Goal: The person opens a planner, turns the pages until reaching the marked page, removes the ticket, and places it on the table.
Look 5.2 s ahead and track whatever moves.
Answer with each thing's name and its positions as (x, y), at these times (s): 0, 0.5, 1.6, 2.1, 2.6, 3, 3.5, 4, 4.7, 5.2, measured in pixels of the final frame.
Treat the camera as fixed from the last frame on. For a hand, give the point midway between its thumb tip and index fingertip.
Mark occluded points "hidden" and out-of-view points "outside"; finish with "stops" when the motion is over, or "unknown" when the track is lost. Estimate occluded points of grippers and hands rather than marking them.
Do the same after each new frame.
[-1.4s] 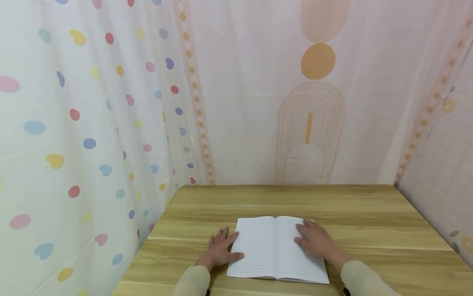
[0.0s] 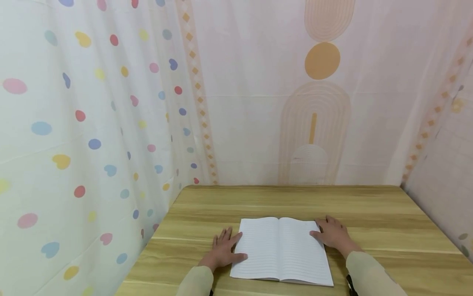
right hand: (301, 225) (301, 224) (300, 216) (295, 216) (267, 228) (258, 256) (280, 231) (299, 225) stops

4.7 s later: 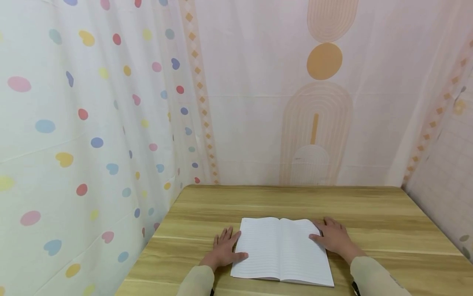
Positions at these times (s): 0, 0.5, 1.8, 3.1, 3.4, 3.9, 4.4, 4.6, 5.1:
pale yellow paper ticket: hidden hidden (298, 254) (298, 254) (298, 252) (299, 253) (300, 252) (300, 254) (316, 242)
right hand: (299, 228) (300, 228) (280, 213) (286, 227) (290, 229) (290, 231) (290, 232) (291, 230) (309, 218)

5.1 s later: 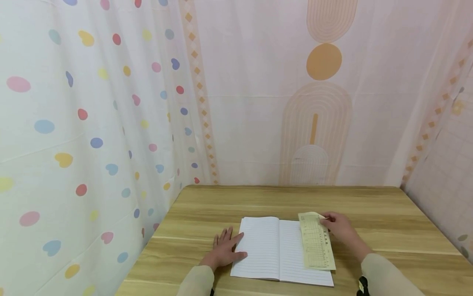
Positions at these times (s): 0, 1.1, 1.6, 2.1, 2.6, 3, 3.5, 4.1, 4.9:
white lined planner notebook: (279, 249) (279, 249) (279, 249) (280, 249) (279, 248) (280, 248) (280, 248) (279, 248) (292, 248)
pale yellow paper ticket: (316, 242) (364, 254) stops
right hand: (309, 217) (348, 220) (316, 225) (302, 241) (301, 244) (302, 244) (301, 245) (301, 244) (304, 237)

